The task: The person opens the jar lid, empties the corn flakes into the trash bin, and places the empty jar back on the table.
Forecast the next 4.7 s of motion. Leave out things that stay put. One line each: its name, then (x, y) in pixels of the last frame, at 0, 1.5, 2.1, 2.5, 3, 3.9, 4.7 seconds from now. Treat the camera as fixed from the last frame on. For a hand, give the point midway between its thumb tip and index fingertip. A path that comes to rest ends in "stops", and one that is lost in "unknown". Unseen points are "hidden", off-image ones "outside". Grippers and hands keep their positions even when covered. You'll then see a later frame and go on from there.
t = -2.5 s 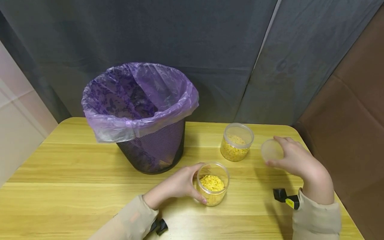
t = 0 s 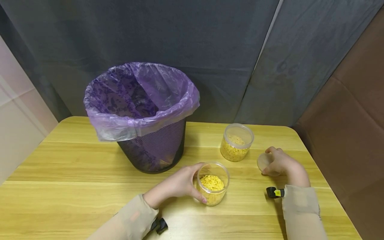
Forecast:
clear plastic jar of corn flakes: (212, 185) (212, 184) (210, 183) (210, 181) (207, 177) (201, 168) (191, 164)
left hand: (200, 182) (200, 182) (198, 181) (196, 178) (193, 174) (189, 168) (181, 164)
right hand: (254, 162) (253, 155) (254, 147) (251, 144) (247, 138) (238, 125) (230, 113)

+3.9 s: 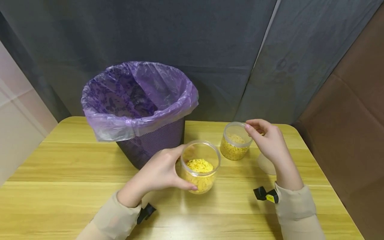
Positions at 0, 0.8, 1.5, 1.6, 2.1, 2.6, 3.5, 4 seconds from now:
clear plastic jar of corn flakes: (200, 167) (190, 164) (183, 164) (182, 164) (176, 163) (171, 163) (163, 158) (157, 159)
left hand: (188, 167) (180, 164) (172, 163) (172, 163) (166, 163) (161, 163) (152, 158) (146, 160)
right hand: (237, 124) (229, 112) (225, 105) (224, 103) (216, 97) (202, 91) (182, 90) (178, 93)

